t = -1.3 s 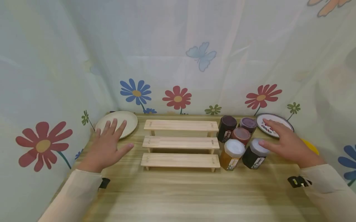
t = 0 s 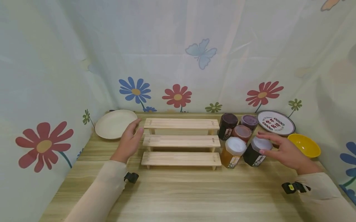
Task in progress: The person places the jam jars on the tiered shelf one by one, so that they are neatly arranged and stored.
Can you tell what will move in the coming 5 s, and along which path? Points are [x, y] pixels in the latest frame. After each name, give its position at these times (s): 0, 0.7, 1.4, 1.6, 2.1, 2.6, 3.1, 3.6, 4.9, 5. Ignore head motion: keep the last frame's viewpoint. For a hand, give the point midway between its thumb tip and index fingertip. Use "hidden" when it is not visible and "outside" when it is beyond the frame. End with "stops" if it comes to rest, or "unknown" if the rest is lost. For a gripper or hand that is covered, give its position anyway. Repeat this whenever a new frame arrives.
dark jam jar with white lid: [257, 152] [257, 152] [257, 152] [257, 152] [257, 151] [258, 153] [266, 143] [264, 131] [219, 118] [218, 118]
left hand: [140, 122] [145, 120] stops
right hand: [253, 142] [252, 143] [253, 144] [253, 144] [253, 144] [253, 144] [263, 133] [263, 121] [216, 107] [215, 108]

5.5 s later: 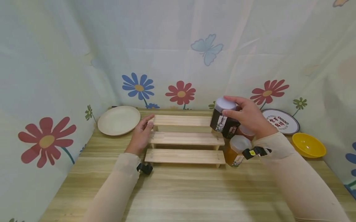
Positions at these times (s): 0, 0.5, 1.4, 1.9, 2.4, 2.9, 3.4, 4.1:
dark jam jar with white lid: [223, 115] [222, 114] [219, 113] [215, 112] [212, 112] [208, 110] [203, 110] [195, 109]
right hand: [219, 104] [218, 103] [215, 102] [212, 101] [209, 101] [204, 100] [199, 99] [191, 99]

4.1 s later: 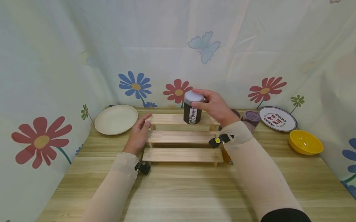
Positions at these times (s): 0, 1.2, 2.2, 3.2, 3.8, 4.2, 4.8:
dark jam jar with white lid: [193, 107] [179, 107] [166, 107] [161, 107] stops
right hand: [189, 98] [173, 97] [161, 97] [154, 97] [166, 93] [194, 100] [224, 123]

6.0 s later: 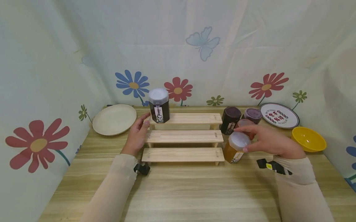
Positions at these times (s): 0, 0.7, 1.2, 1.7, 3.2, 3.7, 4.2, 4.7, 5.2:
orange jam jar with white lid: [236, 148] [236, 149] [236, 149] [239, 143] [229, 121] [227, 120] [227, 119] [227, 118] [225, 116]
right hand: [233, 140] [232, 142] [232, 142] [236, 135] [229, 115] [229, 114] [229, 112] [228, 109] [224, 104]

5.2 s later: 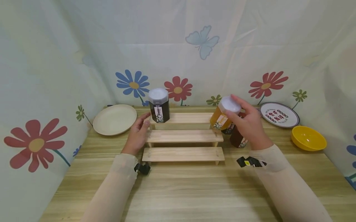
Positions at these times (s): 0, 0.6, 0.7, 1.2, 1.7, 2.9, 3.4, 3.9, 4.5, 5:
orange jam jar with white lid: [225, 113] [223, 111] [222, 111] [220, 109] [216, 108] [209, 106] stops
right hand: [224, 103] [220, 98] [219, 98] [216, 96] [212, 94] [204, 93] [204, 92] [203, 92] [203, 92] [207, 91]

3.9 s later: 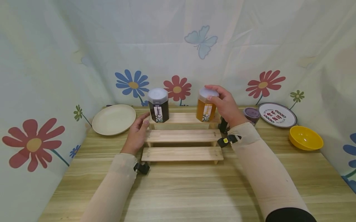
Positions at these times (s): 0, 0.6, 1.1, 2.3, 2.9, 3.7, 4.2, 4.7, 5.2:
right hand: [202, 92] [202, 92] [206, 90] [235, 115] [235, 119] [236, 126] [236, 128] [235, 129] [231, 127]

